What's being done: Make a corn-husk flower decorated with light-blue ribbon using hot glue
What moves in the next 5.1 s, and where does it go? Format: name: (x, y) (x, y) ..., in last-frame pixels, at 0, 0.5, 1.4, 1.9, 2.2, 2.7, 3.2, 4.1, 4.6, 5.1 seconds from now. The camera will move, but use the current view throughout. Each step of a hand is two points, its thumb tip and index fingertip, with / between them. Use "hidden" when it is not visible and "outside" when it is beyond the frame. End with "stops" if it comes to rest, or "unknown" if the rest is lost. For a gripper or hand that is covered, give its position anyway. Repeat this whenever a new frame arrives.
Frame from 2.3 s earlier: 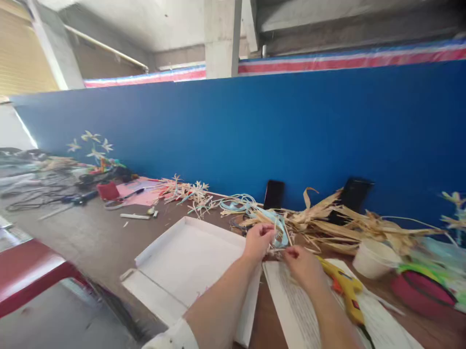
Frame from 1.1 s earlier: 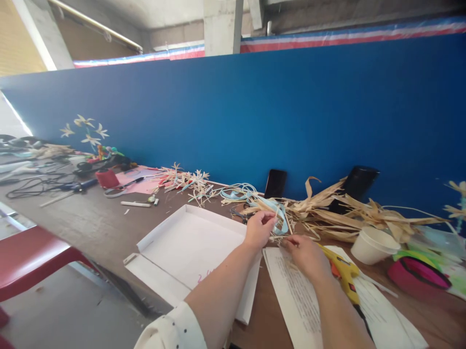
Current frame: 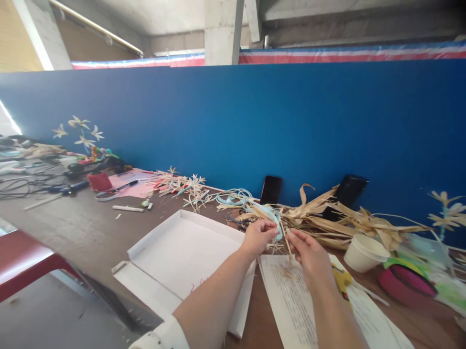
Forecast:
corn-husk flower on thin stem: (283, 231) (287, 238) (288, 240) (287, 240) (287, 237) (285, 237) (287, 240) stops
left hand: (279, 231)/(278, 226) (286, 238)/(285, 235) (290, 242)/(289, 241) (286, 242)/(287, 240) (281, 233)/(287, 234) (283, 232)/(284, 236) (287, 236)/(283, 240) (290, 238)/(287, 236) stops

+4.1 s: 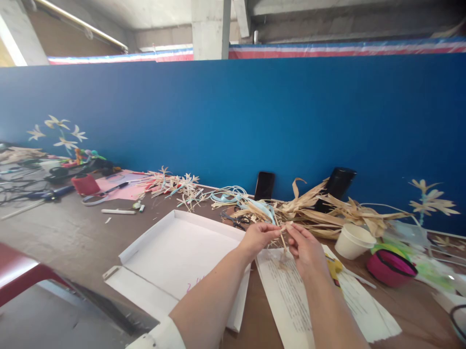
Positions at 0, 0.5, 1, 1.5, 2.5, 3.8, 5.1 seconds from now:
yellow hot glue gun: (334, 267) (334, 267) (334, 267) (334, 267) (326, 266) (342, 244) (319, 253)
right hand: (287, 226)/(288, 223) (287, 226)/(288, 223) (286, 226)/(287, 224) (289, 225)/(289, 224) (333, 272)/(348, 290) (327, 256)/(329, 251) (305, 263)/(304, 264)

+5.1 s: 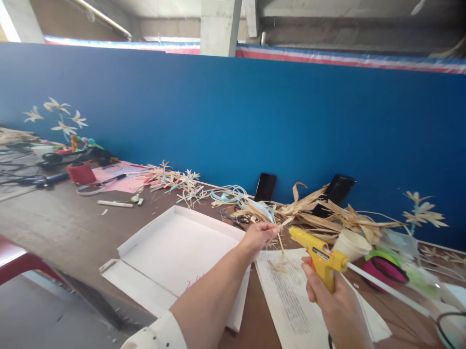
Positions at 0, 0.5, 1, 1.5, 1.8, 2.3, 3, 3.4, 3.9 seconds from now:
yellow hot glue gun: (321, 256) (320, 255) (319, 255) (319, 257) (323, 257) (319, 256) (319, 256) (328, 258) (341, 266)
right hand: (307, 265)/(305, 266) (306, 265)/(305, 264) (305, 266)/(304, 265) (305, 265)/(303, 265) (307, 265)/(305, 265) (306, 265)/(304, 265) (305, 265)/(304, 268) (311, 265)/(309, 265) (331, 267)/(332, 269)

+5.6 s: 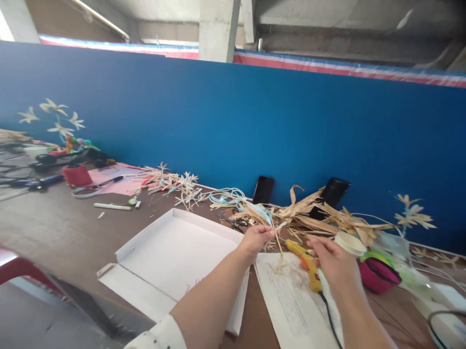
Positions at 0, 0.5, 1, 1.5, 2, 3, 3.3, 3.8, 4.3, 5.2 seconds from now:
right hand: (308, 239)/(307, 239) (284, 225)/(279, 227) (280, 228)/(279, 229) (281, 230)/(280, 229) (282, 231)/(281, 229) (284, 228)/(282, 230) (284, 229)/(283, 232) (283, 229)/(282, 232) (285, 228)/(285, 233) (286, 229)/(287, 234)

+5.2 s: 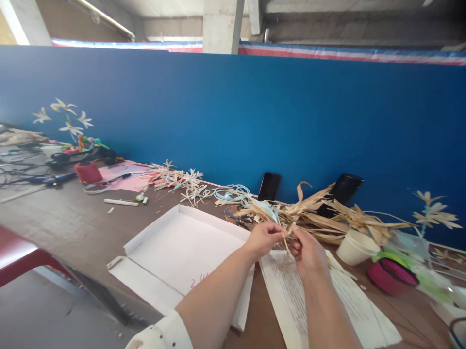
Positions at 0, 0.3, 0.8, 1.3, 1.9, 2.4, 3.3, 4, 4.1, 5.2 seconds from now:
corn-husk flower on thin stem: (286, 237) (286, 237) (286, 235) (283, 231) (278, 227) (279, 227) (280, 228) (282, 228) (282, 228) (283, 234)
left hand: (288, 235)/(286, 235) (288, 234)/(287, 234) (289, 233)/(287, 234) (285, 228)/(282, 231) (277, 221)/(276, 224) (278, 221)/(276, 224) (282, 225)/(280, 227) (282, 224)/(281, 226) (283, 225)/(282, 226) (284, 227)/(286, 230)
right hand: (293, 226)/(294, 231) (292, 227)/(295, 233) (291, 228)/(294, 234) (302, 226)/(295, 226) (298, 233)/(297, 236) (300, 271)/(300, 274) (299, 261)/(299, 263) unknown

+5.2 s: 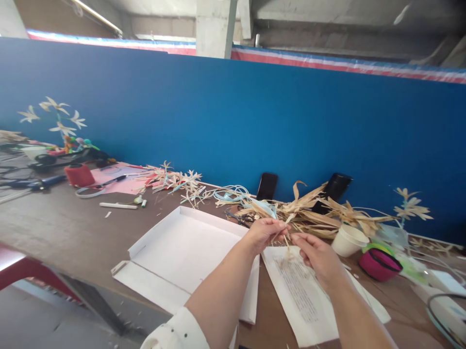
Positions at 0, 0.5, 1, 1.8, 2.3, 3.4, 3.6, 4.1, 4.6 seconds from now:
small corn-husk petal: (289, 236) hidden hidden (292, 254) (293, 236) (286, 233) (286, 232) (292, 225) (300, 225)
right hand: (293, 236)/(291, 237) (293, 240)/(292, 240) (294, 266)/(292, 269) (296, 259)/(297, 260) (291, 241)/(294, 245) (287, 235)/(287, 232) (288, 235)/(287, 232) (287, 232)/(288, 232) (297, 227)/(298, 227)

